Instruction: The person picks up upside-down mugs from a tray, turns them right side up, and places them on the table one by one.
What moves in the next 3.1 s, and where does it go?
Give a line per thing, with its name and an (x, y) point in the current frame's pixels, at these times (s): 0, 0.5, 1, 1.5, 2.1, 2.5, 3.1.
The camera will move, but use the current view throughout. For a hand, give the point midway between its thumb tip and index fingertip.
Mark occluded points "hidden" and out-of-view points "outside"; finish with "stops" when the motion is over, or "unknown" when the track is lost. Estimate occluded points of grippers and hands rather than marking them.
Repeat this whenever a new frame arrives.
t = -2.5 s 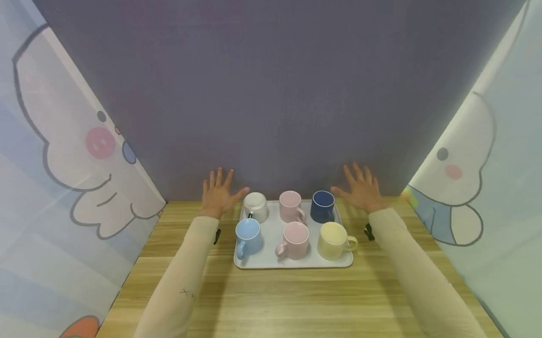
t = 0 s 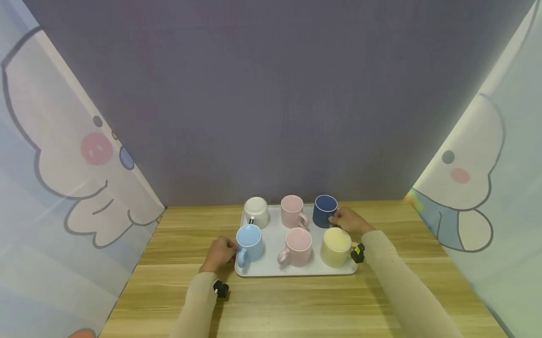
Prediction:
dark blue mug: (324, 211) (325, 211) (328, 203) (325, 195) (323, 193) (321, 192) (316, 191)
left hand: (233, 255) (232, 254) (232, 254) (232, 255) (232, 254) (231, 253) (230, 239)
right hand: (333, 226) (335, 222) (339, 216) (336, 209) (333, 206) stops

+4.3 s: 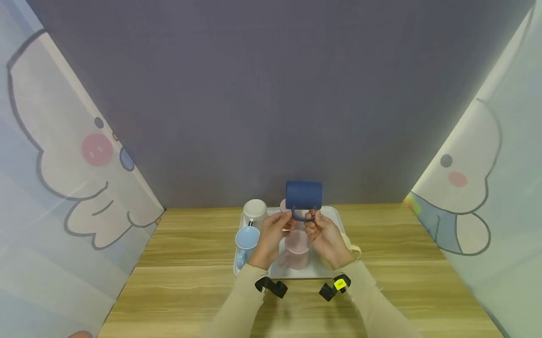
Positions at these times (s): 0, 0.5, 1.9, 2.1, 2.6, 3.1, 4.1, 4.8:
dark blue mug: (303, 196) (297, 198) (234, 192) (227, 196) (226, 206) (226, 211) stops
left hand: (293, 219) (288, 217) (227, 209) (223, 213) (222, 220) (221, 225) (221, 225) (228, 248)
right hand: (316, 214) (309, 217) (360, 243) (359, 250) (355, 254) stops

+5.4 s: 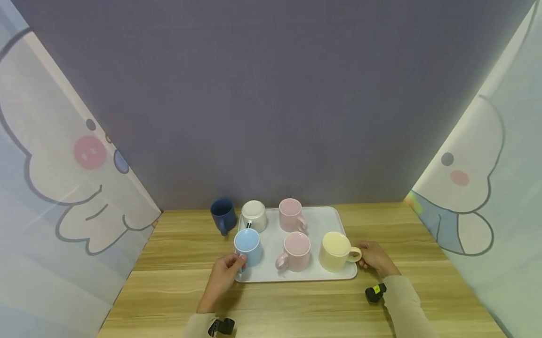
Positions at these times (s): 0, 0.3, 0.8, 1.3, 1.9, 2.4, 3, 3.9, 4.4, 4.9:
light blue mug: (248, 247) (248, 247) (251, 248) (255, 248) (258, 228) (258, 216) (256, 209) (263, 207) (261, 206) (259, 205)
left hand: (242, 267) (243, 267) (244, 266) (245, 263) (247, 242) (247, 228) (245, 220) (251, 223) (243, 222) (242, 221)

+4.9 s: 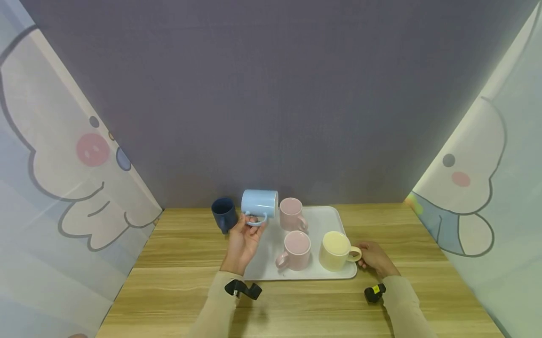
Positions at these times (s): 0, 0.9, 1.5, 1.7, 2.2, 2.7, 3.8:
light blue mug: (260, 204) (266, 204) (280, 205) (283, 206) (286, 203) (306, 194) (351, 196)
left hand: (243, 220) (251, 220) (267, 223) (269, 224) (276, 225) (260, 235) (231, 256)
right hand: (355, 255) (334, 227) (293, 230) (293, 227) (295, 224) (312, 218) (354, 210)

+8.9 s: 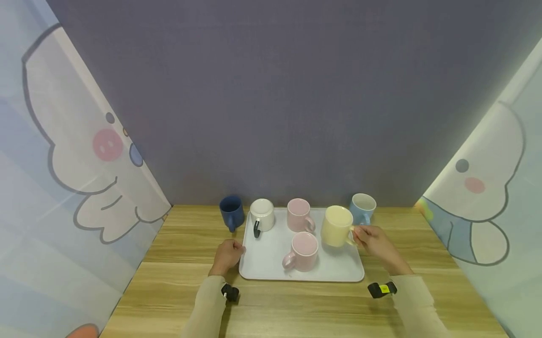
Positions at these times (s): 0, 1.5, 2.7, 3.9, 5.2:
pale yellow mug: (337, 226) (329, 208) (323, 201) (319, 199) (302, 200)
left hand: (239, 254) (239, 254) (239, 254) (239, 252) (295, 220)
right hand: (359, 238) (345, 219) (344, 215) (339, 216) (321, 220)

